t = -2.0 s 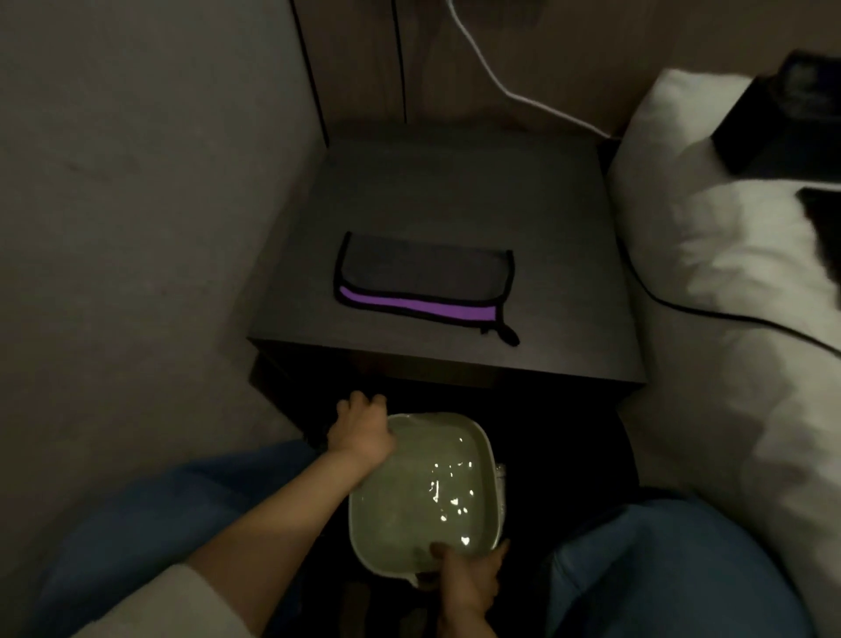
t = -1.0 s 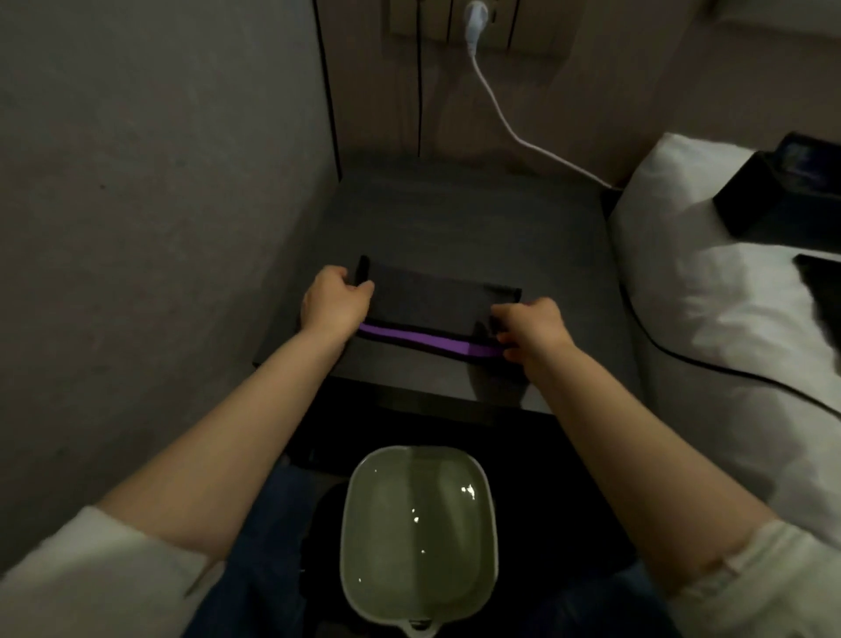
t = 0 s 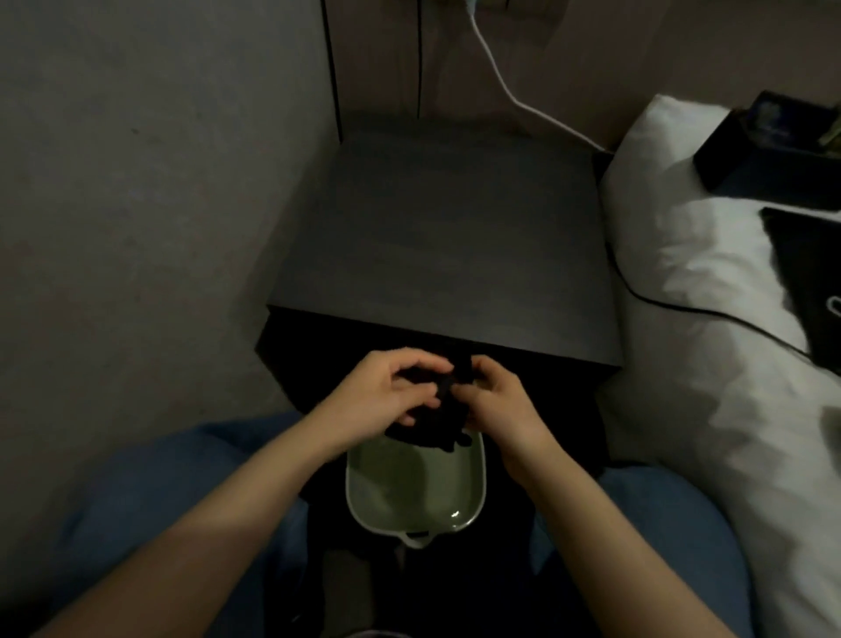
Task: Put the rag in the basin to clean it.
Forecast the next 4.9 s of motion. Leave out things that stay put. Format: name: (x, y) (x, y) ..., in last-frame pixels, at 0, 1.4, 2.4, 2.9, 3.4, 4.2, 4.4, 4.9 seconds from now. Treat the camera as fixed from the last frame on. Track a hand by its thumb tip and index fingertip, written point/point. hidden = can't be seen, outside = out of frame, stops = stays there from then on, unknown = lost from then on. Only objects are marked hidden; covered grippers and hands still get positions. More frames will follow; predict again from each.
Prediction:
purple and grey rag: (436, 410) (408, 454) (431, 418) (434, 425) (420, 444) (443, 443) (436, 454) (425, 450)
left hand: (434, 387)/(453, 366) (394, 418)/(400, 411) (419, 433)/(426, 421) (419, 420)/(430, 414) (399, 474)/(405, 466) (415, 433)/(423, 425) (411, 429)/(424, 420) (434, 413)/(418, 428)
right hand: (449, 391)/(445, 374) (427, 441)/(428, 407) (456, 411)/(452, 403) (439, 430)/(435, 417) (433, 474)/(433, 467) (426, 425)/(439, 425) (434, 429)/(445, 427) (436, 420)/(433, 420)

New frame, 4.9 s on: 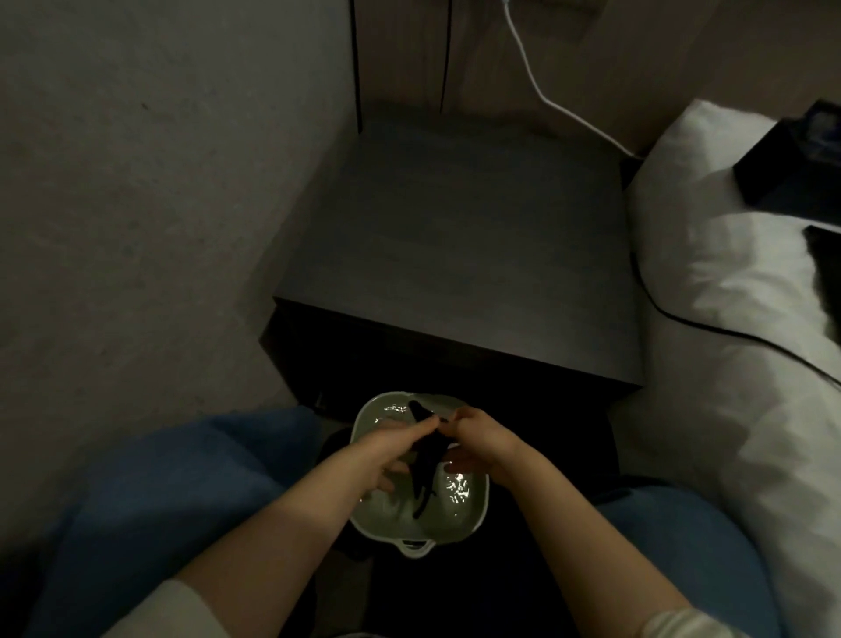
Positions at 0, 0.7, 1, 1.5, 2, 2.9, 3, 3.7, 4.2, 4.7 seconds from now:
purple and grey rag: (427, 456) (424, 449) (427, 445) (417, 449) (437, 448) (413, 448) (413, 450) (425, 474) (442, 403) (431, 433)
left hand: (439, 420)/(421, 432) (390, 438)/(392, 412) (432, 493)/(419, 457) (416, 430)/(416, 448) (432, 402)/(412, 422) (406, 503)/(411, 490) (398, 510)/(408, 496) (428, 444)/(425, 431) (435, 368)/(431, 380) (410, 399)/(423, 390)
right hand: (440, 426)/(437, 426) (457, 431)/(449, 436) (456, 427)/(446, 429) (441, 442)/(441, 428) (469, 464)/(472, 449) (434, 485)/(435, 475) (422, 510)/(422, 476) (455, 440)/(446, 436) (480, 376)/(482, 386) (447, 419)/(451, 417)

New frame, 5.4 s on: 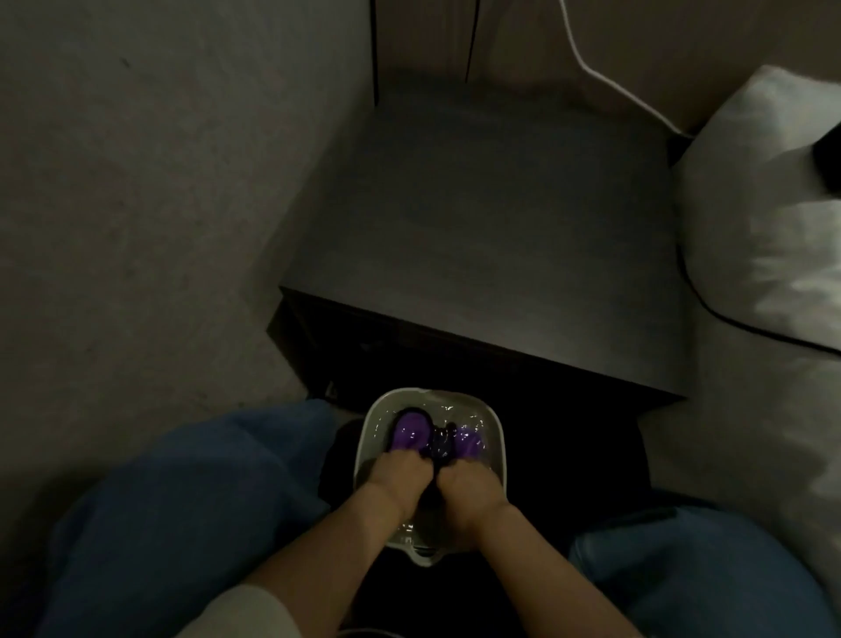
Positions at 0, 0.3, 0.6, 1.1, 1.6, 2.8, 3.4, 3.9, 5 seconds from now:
purple and grey rag: (436, 442) (445, 475) (449, 459) (459, 449) (468, 468) (454, 426) (459, 422) (447, 418) (439, 429)
left hand: (403, 485)/(418, 465) (421, 451)/(425, 437) (438, 420)/(438, 425) (450, 400)/(469, 393) (455, 427)/(479, 412) (433, 469)/(429, 428) (419, 436)/(442, 426) (436, 438)/(446, 406) (440, 431)/(442, 406)
right hand: (445, 497)/(448, 483) (453, 448)/(447, 438) (480, 425)/(478, 423) (489, 418)/(480, 413) (473, 436)/(463, 414) (489, 408)/(490, 395) (499, 434)/(494, 411) (441, 457)/(435, 415) (440, 442)/(430, 386)

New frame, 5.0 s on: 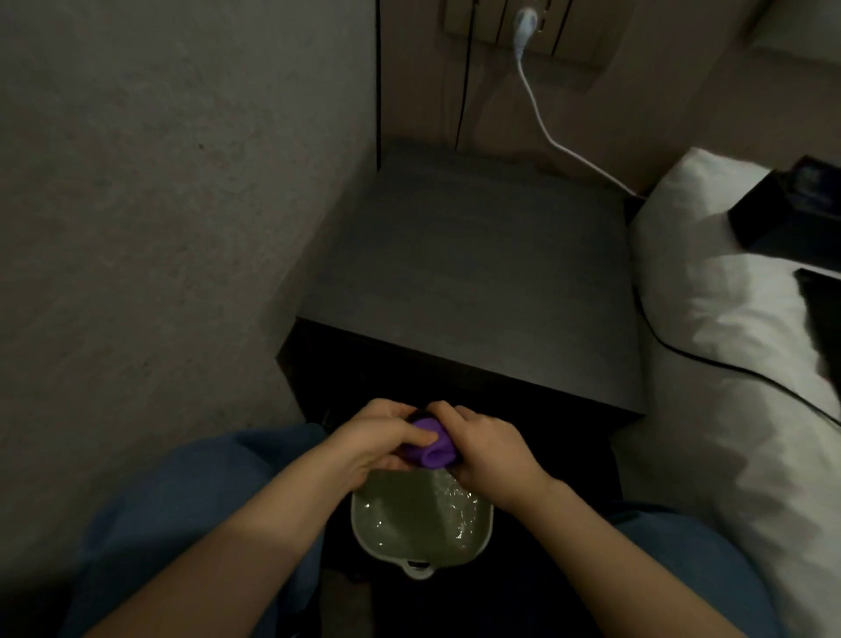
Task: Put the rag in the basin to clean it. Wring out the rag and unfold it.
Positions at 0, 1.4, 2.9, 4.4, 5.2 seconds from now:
purple and grey rag: (432, 442) (436, 452) (435, 465) (432, 473) (531, 295)
left hand: (433, 442)/(435, 422) (448, 477)/(445, 467) (444, 490)/(443, 474) (426, 457)/(429, 439) (499, 265)/(538, 224)
right hand: (433, 454)/(425, 405) (443, 453)/(439, 422) (444, 484)/(442, 452) (458, 439)/(449, 403) (593, 347)/(552, 270)

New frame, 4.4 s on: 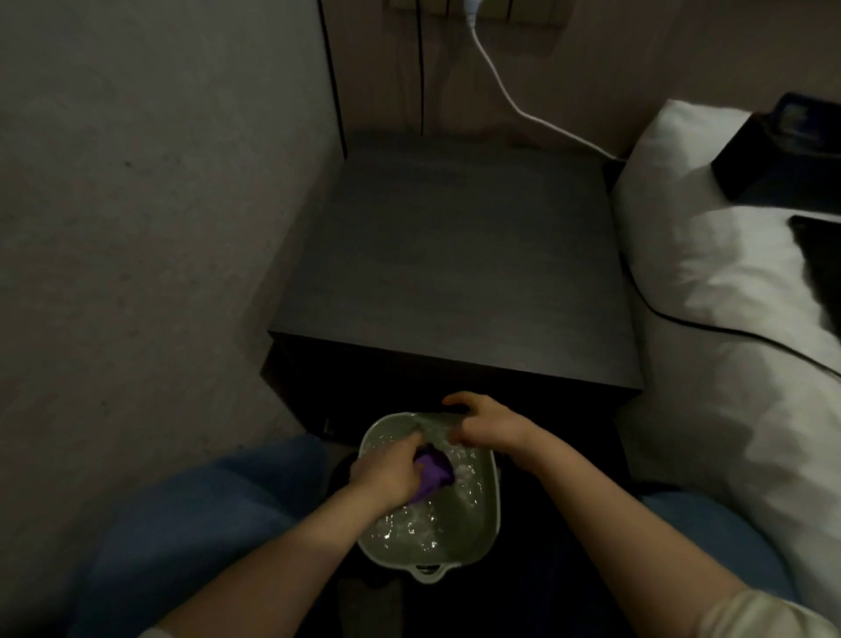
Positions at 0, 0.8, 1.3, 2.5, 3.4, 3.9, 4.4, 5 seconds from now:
purple and grey rag: (430, 474) (465, 291) hidden hidden hidden hidden hidden hidden
left hand: (421, 459)/(424, 439) (425, 260)/(467, 205) unknown
right hand: (450, 437)/(438, 400) (530, 350)/(493, 257) unknown

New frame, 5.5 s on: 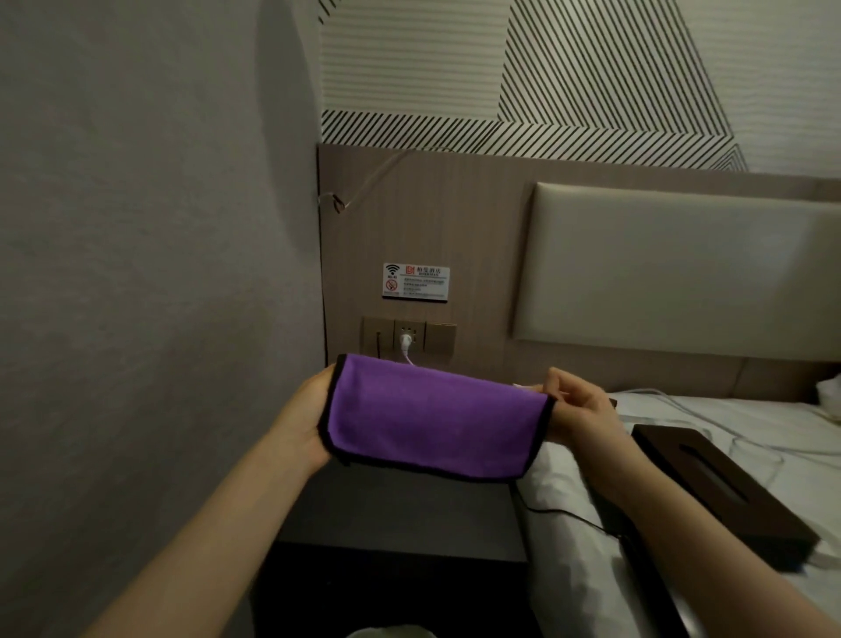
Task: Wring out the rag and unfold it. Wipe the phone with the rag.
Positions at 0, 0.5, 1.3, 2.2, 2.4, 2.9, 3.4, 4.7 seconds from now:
purple and grey rag: (436, 420) (449, 438) (580, 529) (697, 610) (685, 587) (612, 503) (680, 568) (727, 557)
black desk phone with silver keypad: (653, 589) (653, 589) (653, 589) outside outside (724, 629) (732, 634) outside
left hand: (360, 363)/(371, 370) (382, 386)/(388, 385) (573, 501)/(576, 503) (697, 583)/(664, 553) (679, 566)/(674, 547) (600, 480)/(613, 492) (701, 611)/(695, 544) (766, 585)/(729, 534)
right hand: (524, 412)/(550, 411) (538, 412)/(506, 412) (593, 497)/(579, 477) (758, 564)/(740, 594) (748, 574)/(730, 597) (734, 572)/(728, 563) (736, 575)/(727, 564) (763, 569)/(723, 573)

